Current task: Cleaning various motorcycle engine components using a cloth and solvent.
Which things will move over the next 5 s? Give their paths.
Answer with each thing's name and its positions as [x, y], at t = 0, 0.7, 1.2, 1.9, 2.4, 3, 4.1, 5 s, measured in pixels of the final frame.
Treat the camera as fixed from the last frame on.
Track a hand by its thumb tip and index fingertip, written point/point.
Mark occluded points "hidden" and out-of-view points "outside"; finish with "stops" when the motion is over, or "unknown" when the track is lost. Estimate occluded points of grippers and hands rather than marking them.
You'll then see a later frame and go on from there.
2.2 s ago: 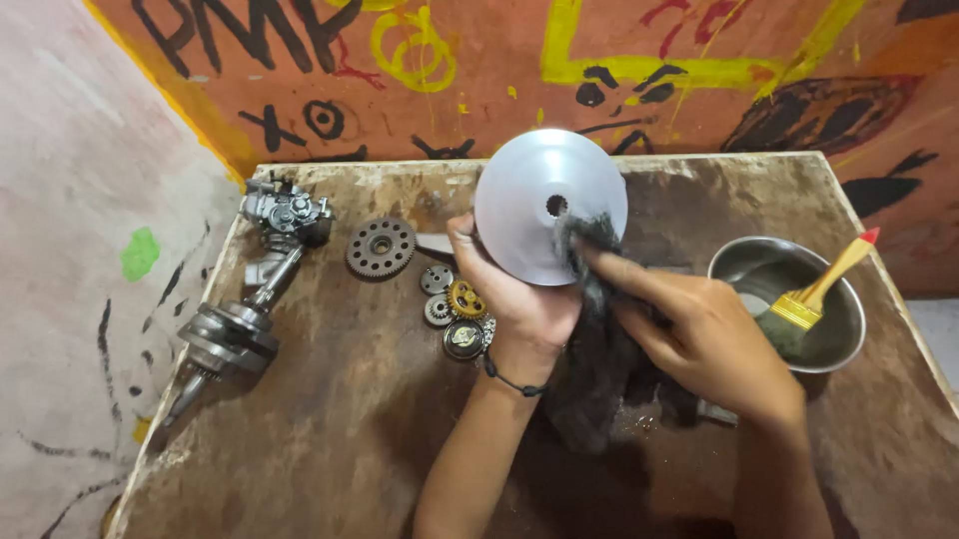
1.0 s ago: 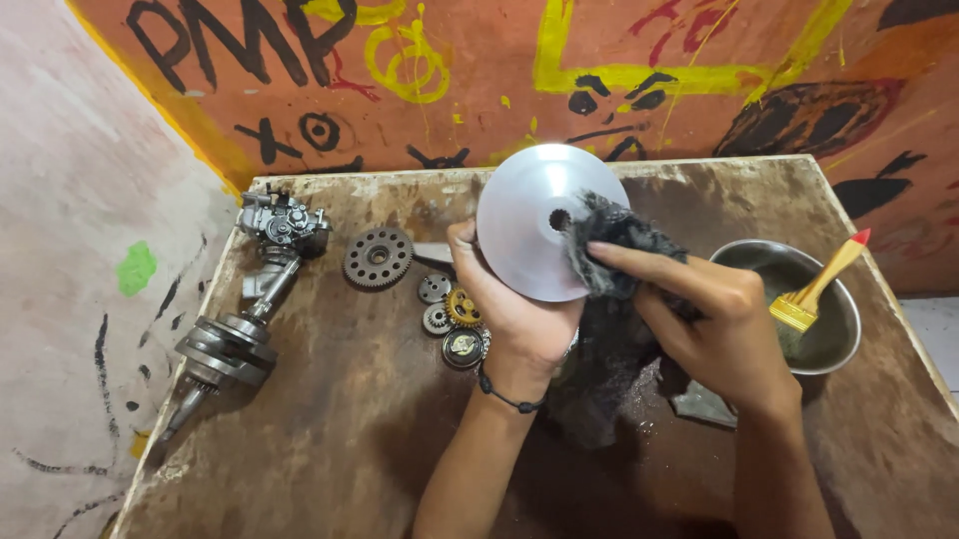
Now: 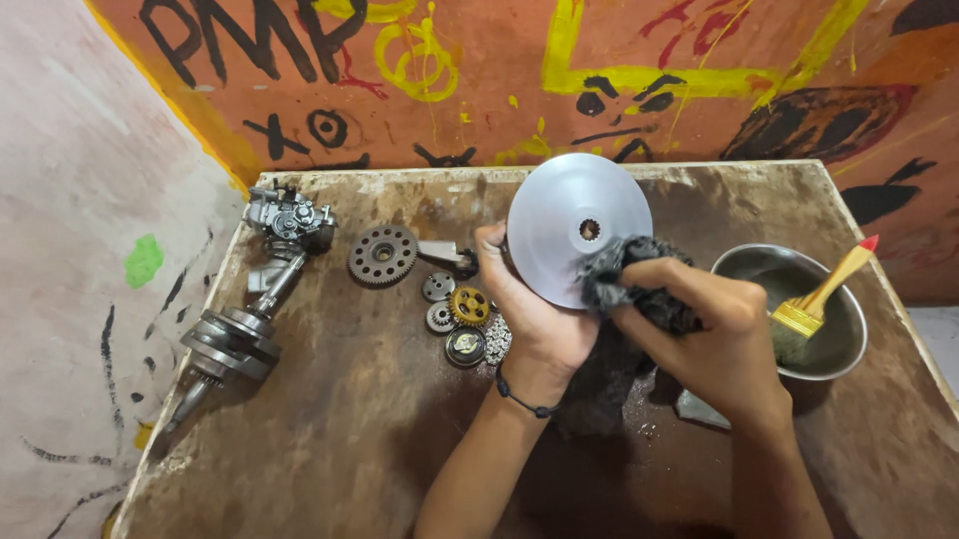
silver conical pulley disc: [580, 231] [620, 242] [581, 229] [563, 227] [572, 230] [586, 240] [568, 233] [562, 230]
dark cleaning cloth: [626, 317] [659, 297] [632, 310] [624, 319] [636, 307] [642, 302] [619, 325] [619, 320]
left hand: [496, 221]/[550, 191] [548, 220]/[593, 208] [499, 223]/[587, 150] [475, 222]/[576, 145] [479, 226]/[589, 153] [516, 241]/[600, 164] [506, 228]/[592, 177] [484, 224]/[571, 150]
right hand: [618, 306]/[629, 276] [659, 259]/[682, 247] [623, 291]/[638, 264] [615, 305]/[629, 278] [629, 277]/[649, 258] [639, 271]/[656, 251] [614, 311]/[623, 283] [620, 294]/[633, 270]

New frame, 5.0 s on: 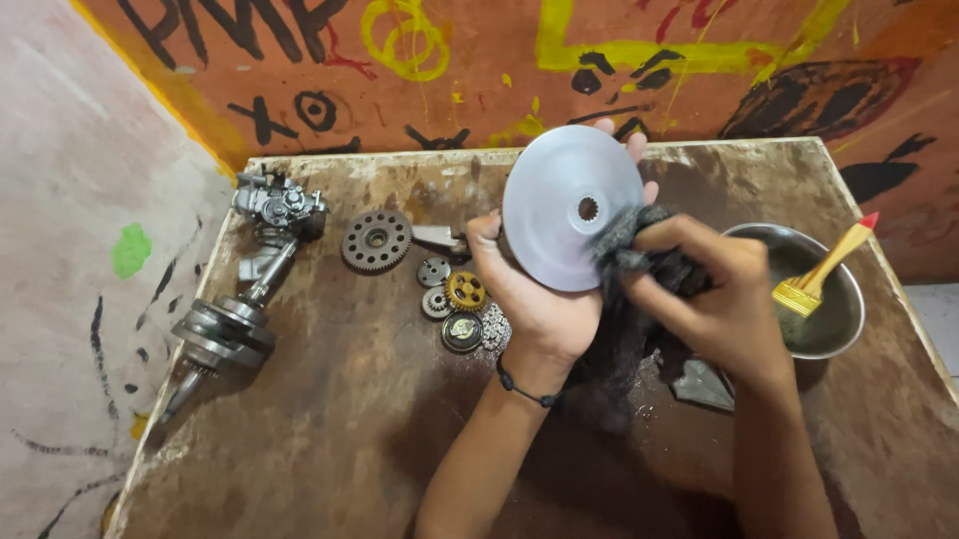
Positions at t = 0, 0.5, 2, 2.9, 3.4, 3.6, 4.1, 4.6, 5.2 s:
silver conical pulley disc: [574, 208] [559, 204] [569, 211] [627, 236] [634, 240] [626, 247] [632, 252] [604, 211] [573, 205]
dark cleaning cloth: [629, 302] [615, 319] [626, 319] [640, 311] [652, 304] [644, 309] [643, 311] [619, 303] [630, 306]
left hand: [493, 201]/[585, 124] [485, 195]/[573, 138] [511, 193]/[594, 153] [580, 199]/[634, 201] [585, 201]/[647, 210] [602, 219]/[647, 223] [619, 203]/[667, 223] [559, 199]/[629, 157] [492, 197]/[598, 132]
right hand: [630, 276]/[646, 251] [632, 284]/[612, 210] [642, 278]/[639, 225] [653, 251]/[673, 179] [677, 227]/[693, 180] [652, 252]/[667, 184] [652, 255]/[679, 213] [627, 253]/[653, 253] [648, 253]/[651, 227]

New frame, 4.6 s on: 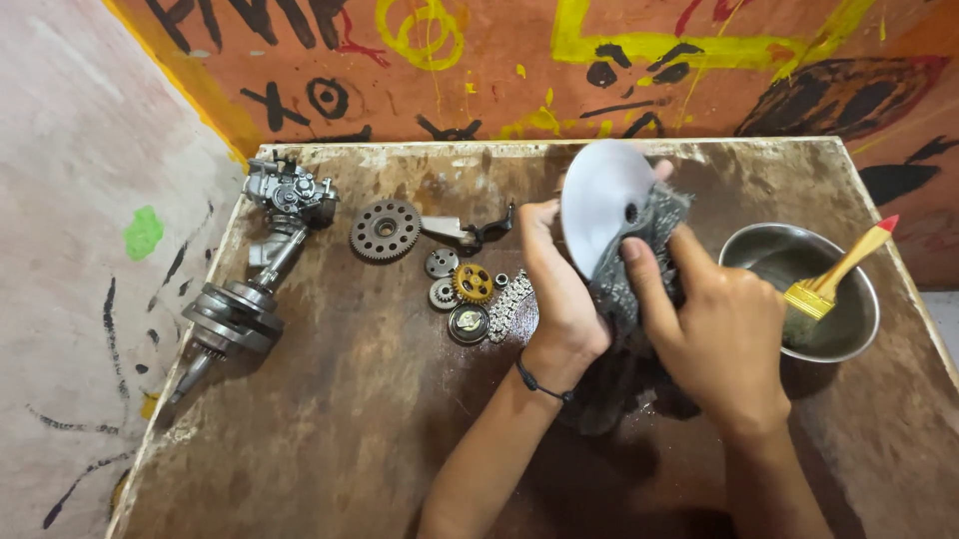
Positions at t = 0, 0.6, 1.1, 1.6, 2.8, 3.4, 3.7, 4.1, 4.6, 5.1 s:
silver conical pulley disc: [610, 207] [579, 200] [619, 209] [623, 211] [629, 213] [604, 215] [597, 213] [606, 215] [670, 228] [694, 280]
dark cleaning cloth: [623, 299] [635, 303] [665, 296] [619, 315] [630, 312] [650, 324] [636, 332] [652, 306] [676, 311] [727, 291]
left hand: [565, 194]/[637, 152] [497, 190]/[606, 126] [536, 190]/[632, 141] [568, 195]/[634, 155] [536, 171]/[658, 153] [500, 174]/[630, 128] [497, 183]/[628, 144] [513, 179]/[624, 146] [647, 191]/[699, 203] [697, 219]/[721, 230]
right hand: [632, 249]/[659, 250] [654, 250]/[657, 223] [697, 232]/[691, 180] [626, 284]/[612, 217] [628, 306]/[607, 251] [664, 311]/[647, 255] [637, 317]/[630, 230] [656, 249]/[669, 186] [658, 269]/[680, 249] [747, 244]/[780, 227]

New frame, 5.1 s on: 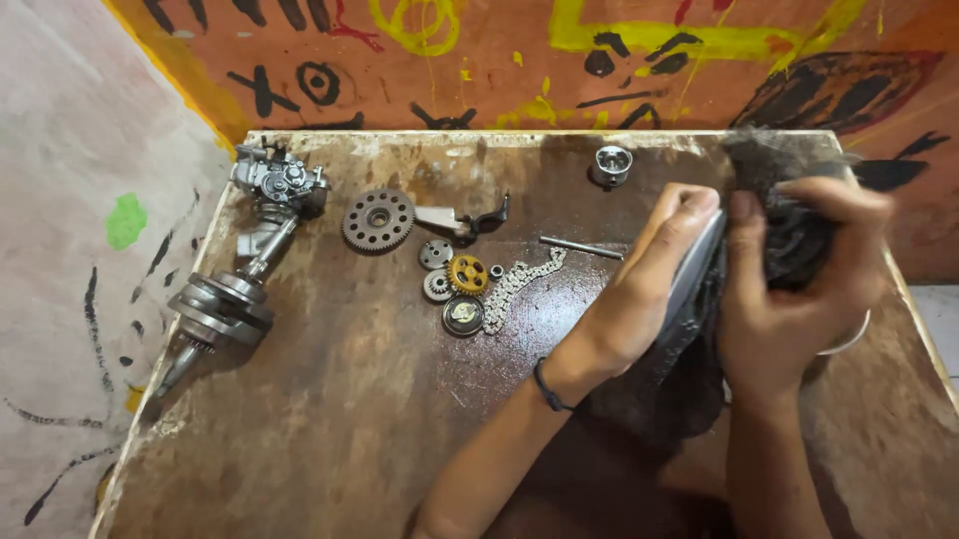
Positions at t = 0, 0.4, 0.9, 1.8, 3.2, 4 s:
silver conical pulley disc: [692, 273] [619, 192] [614, 246] [624, 204] [590, 215] [606, 219]
dark cleaning cloth: [727, 284] [596, 240] [646, 248] [634, 249] [642, 273] [656, 300]
left hand: [696, 210]/[721, 222] [545, 180]/[638, 155] [590, 179]/[670, 162] [542, 198]/[645, 165] [512, 171]/[624, 131] [524, 180]/[636, 136]
right hand: [748, 236]/[782, 219] [611, 293]/[601, 253] [646, 248]/[633, 200] [597, 263]/[601, 225] [611, 262]/[615, 233] [650, 244]/[663, 218]

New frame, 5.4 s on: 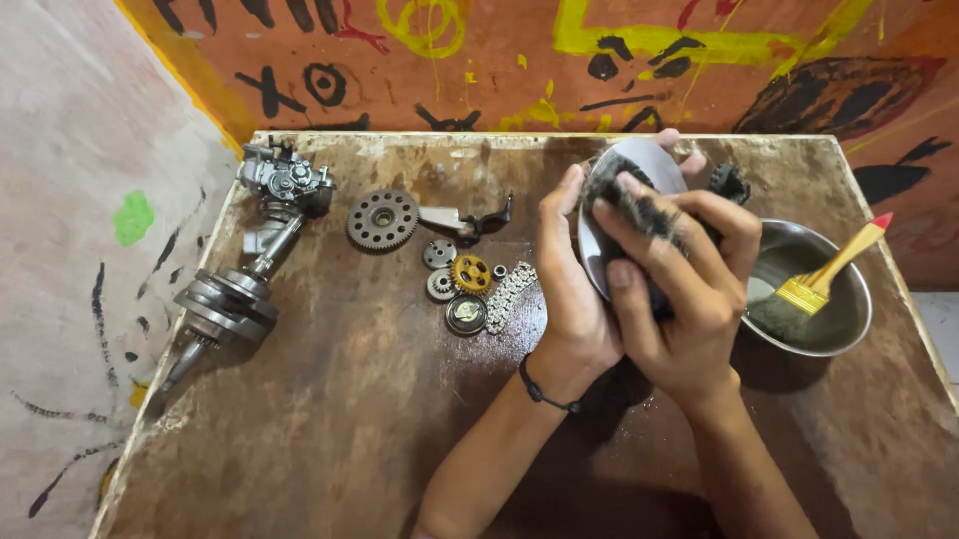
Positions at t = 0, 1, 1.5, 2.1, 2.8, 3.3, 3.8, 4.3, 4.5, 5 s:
silver conical pulley disc: [632, 210] [592, 205] [601, 214] [597, 215] [636, 218] [651, 239] [627, 230] [644, 231] [629, 227] [640, 284]
dark cleaning cloth: [641, 262] [638, 323] [664, 324] [656, 332] [685, 314] [694, 341] [681, 329] [666, 337] [690, 327] [677, 279]
left hand: [561, 171]/[666, 148] [483, 183]/[599, 143] [493, 186]/[617, 141] [485, 191]/[613, 132] [565, 234]/[622, 157] [569, 239]/[631, 205] [580, 160]/[590, 177] [576, 168]/[583, 214] [545, 164]/[575, 192] [663, 189]/[653, 206]
right hand: [617, 259]/[608, 211] [630, 256]/[627, 232] [670, 233]/[678, 201] [650, 263]/[657, 228] [710, 217]/[721, 205] [737, 243]/[744, 257] [684, 252]/[706, 249] [754, 209]/[732, 262] [817, 196]/[768, 226] [649, 233]/[690, 177]

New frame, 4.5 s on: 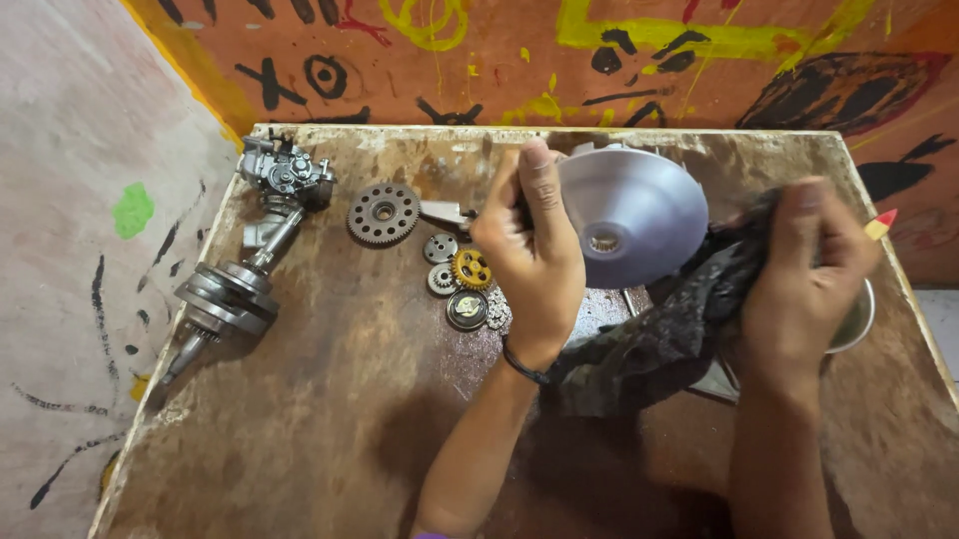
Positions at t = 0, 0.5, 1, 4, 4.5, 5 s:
silver conical pulley disc: [625, 219] [637, 276] [675, 262] [606, 157] stops
dark cleaning cloth: [686, 317] [672, 269] [761, 300] hidden hidden hidden
large steel gear with holes: [384, 214] [384, 214] [384, 214] [384, 214] [384, 214] [387, 192]
left hand: [540, 153]/[571, 182] [658, 177]/[649, 195] [644, 173]/[656, 200] [501, 118]/[481, 69] [394, 254]/[414, 160] [402, 229]/[380, 141]
right hand: [812, 185]/[764, 216] [644, 222]/[685, 165] [940, 209]/[866, 217] unknown

